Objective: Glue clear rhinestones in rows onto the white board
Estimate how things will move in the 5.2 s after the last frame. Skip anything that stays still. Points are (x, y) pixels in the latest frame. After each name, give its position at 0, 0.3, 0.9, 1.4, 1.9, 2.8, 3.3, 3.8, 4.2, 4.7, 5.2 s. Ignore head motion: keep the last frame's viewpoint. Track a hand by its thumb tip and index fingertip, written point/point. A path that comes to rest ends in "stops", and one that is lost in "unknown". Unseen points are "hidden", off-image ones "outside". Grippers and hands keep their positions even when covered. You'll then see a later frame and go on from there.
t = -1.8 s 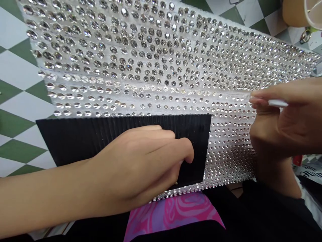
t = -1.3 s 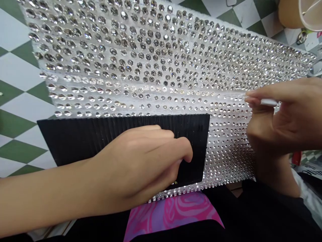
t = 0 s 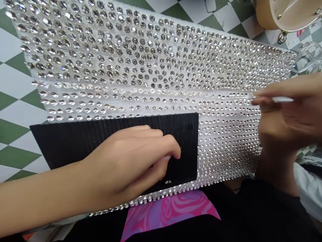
small white glue tube: hidden (265, 98) (260, 98) (267, 99) (280, 100) (283, 99) (283, 99) (273, 98) (271, 100) (275, 98) (282, 99)

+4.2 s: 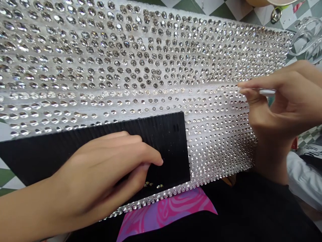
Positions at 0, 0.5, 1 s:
small white glue tube: (265, 91) (269, 89) (277, 88)
right hand: (253, 84)/(242, 90) (251, 84)/(244, 88) (260, 82)/(246, 84)

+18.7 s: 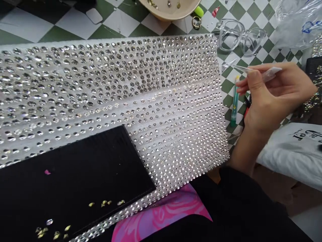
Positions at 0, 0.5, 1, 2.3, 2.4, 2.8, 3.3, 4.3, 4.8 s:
small white glue tube: (267, 75) (261, 77) (244, 82) (247, 79) (247, 79) (249, 80) (249, 80) (255, 78) (254, 81)
right hand: (249, 68)/(251, 71) (246, 73)/(248, 72) (230, 80)/(230, 82) (232, 77)/(232, 81) (232, 77)/(232, 81) (234, 78)/(234, 83) (234, 78)/(236, 82) (239, 76)/(238, 77) (232, 81)/(236, 76)

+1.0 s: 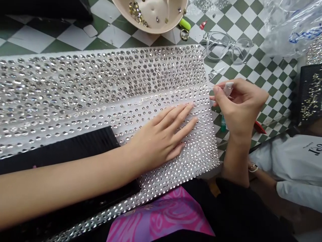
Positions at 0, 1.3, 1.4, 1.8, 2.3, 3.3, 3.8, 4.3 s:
small white glue tube: (227, 89) (229, 86) (229, 86) (232, 88) (232, 87) (237, 85) (237, 89) (235, 89)
right hand: (214, 87)/(215, 89) (215, 84)/(216, 88) (216, 84)/(216, 88) (218, 86)/(218, 90) (218, 85)/(220, 90) (223, 84)/(222, 84) (218, 88)/(220, 84) (218, 88)/(218, 87)

